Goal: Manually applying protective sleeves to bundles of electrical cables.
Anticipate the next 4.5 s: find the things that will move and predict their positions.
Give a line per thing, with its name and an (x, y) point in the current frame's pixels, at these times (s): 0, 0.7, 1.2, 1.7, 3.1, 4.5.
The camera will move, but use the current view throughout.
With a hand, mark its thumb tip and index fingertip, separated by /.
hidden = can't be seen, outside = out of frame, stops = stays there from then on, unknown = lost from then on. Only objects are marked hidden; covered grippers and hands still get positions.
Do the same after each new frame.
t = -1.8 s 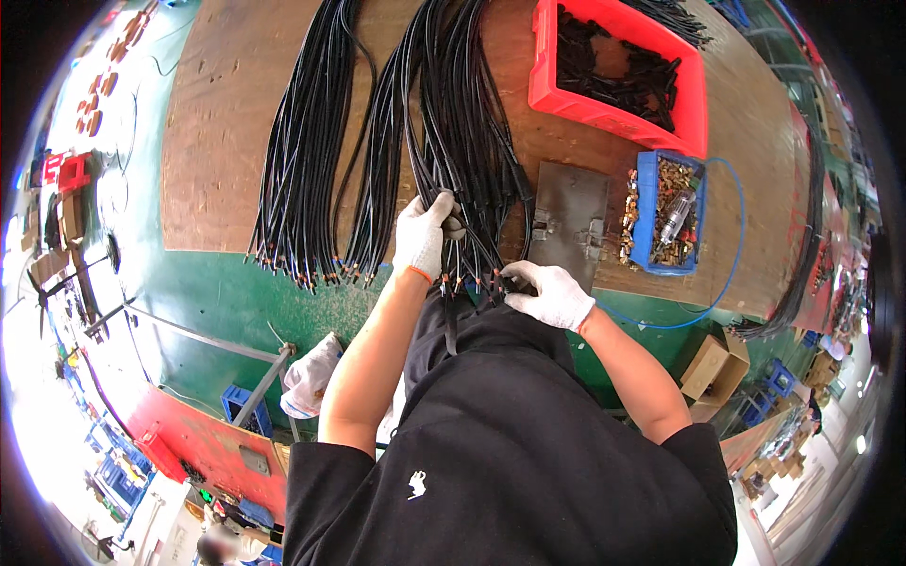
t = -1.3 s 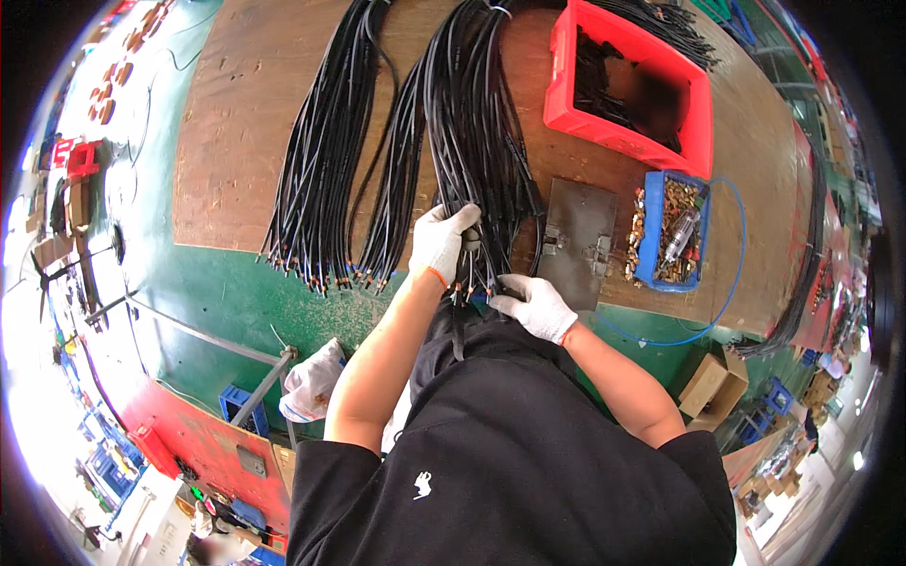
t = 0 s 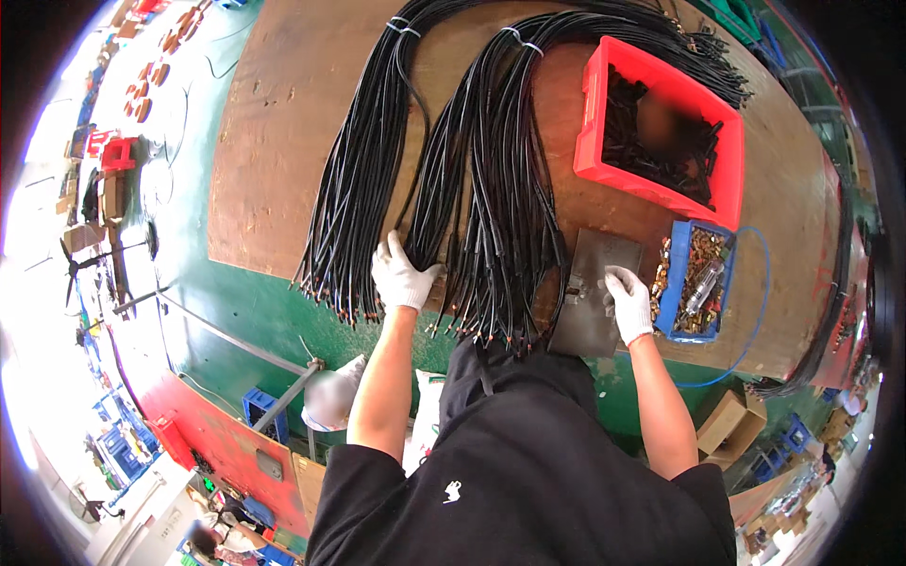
thick bundle of black cables: (488, 163) (487, 147) (488, 151) (496, 157) (498, 162) (494, 187)
few black protective sleeves: hidden hidden hidden (655, 138) (528, 275) (462, 360)
left hand: (436, 265)/(396, 233) (424, 259)/(407, 254) (434, 256)/(409, 250) (356, 256)/(346, 252) (431, 269)/(421, 264) (464, 283)/(464, 275)
right hand: (610, 277)/(606, 270) (641, 235)/(637, 227) (655, 158)/(660, 141) (649, 153)/(653, 140) (515, 287)/(524, 266) (447, 372)/(449, 365)

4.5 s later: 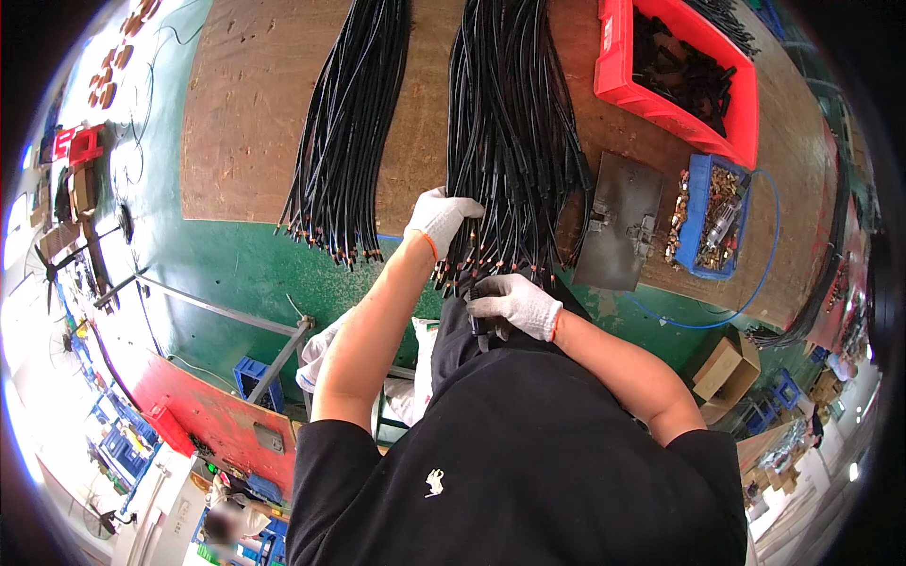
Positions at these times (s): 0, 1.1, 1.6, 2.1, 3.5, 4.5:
thick bundle of black cables: (507, 106) (500, 72) (502, 71) (502, 62) (511, 65) (507, 101)
handful of black protective sleeves: hidden hidden hidden (643, 37) (526, 169) (499, 287)
left hand: (481, 208)/(479, 200) (437, 204)/(432, 203) (442, 203)/(443, 199) (443, 211)/(443, 205) (468, 179)/(476, 192) (478, 202)/(479, 204)
right hand: (469, 309)/(467, 302) (462, 174)/(469, 167) (657, 82)/(666, 76) (609, 55)/(633, 31) (499, 170)/(499, 157) (487, 302)/(488, 282)

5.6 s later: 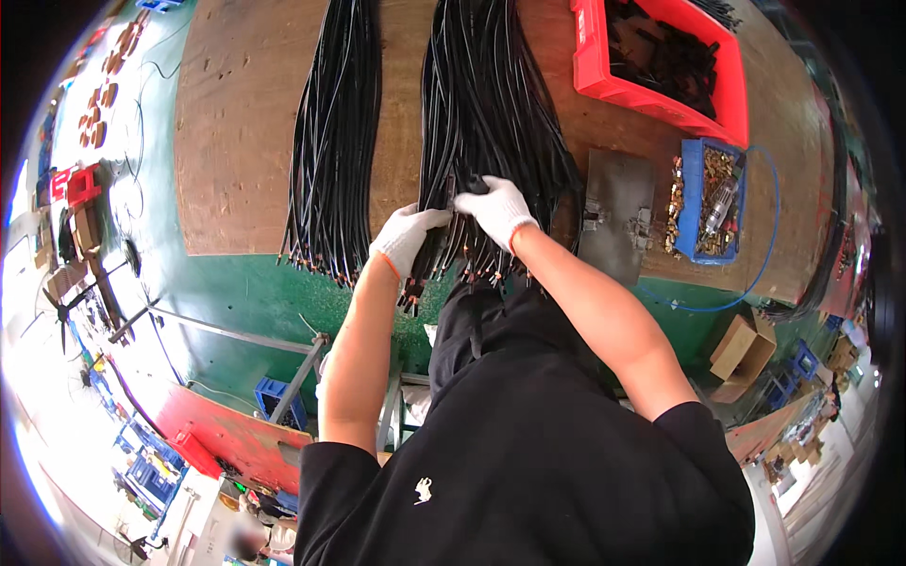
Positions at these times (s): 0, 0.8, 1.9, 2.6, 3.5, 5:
handful of black protective sleeves: (477, 187) (493, 218) (509, 288) (490, 159) (505, 198) (510, 277)
left hand: (450, 214)/(452, 216) (457, 221)/(456, 219) (473, 216)/(472, 213) (443, 212)/(446, 216) (444, 197)/(458, 211) (484, 214)/(478, 208)
right hand: (463, 206)/(469, 204) (468, 222)/(476, 236) (491, 310)/(492, 311) (466, 154)/(470, 161) (484, 196)/(483, 198) (491, 295)/(489, 293)

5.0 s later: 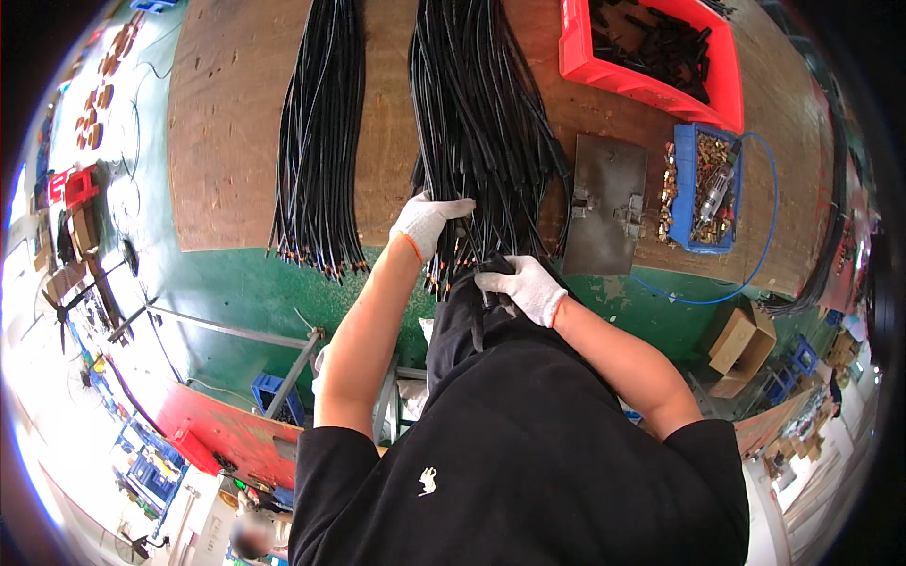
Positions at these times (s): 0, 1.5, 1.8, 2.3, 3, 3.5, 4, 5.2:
handful of black protective sleeves: (497, 266) (531, 246) (557, 272) (555, 280) (488, 205) hidden hidden hidden
left hand: (470, 202)/(465, 196) (457, 197)/(459, 197) (473, 191)/(469, 191) (478, 188)/(471, 186) (446, 191)/(446, 195) (424, 196)/(430, 200) (450, 203)/(451, 197) (462, 198)/(457, 197)
right hand: (477, 284)/(476, 282) (512, 261)/(525, 255) (540, 284)/(554, 281) (540, 292)/(543, 286) (465, 220)/(465, 213) (462, 158)/(467, 172) (494, 248)/(485, 218) (471, 253)/(473, 228)

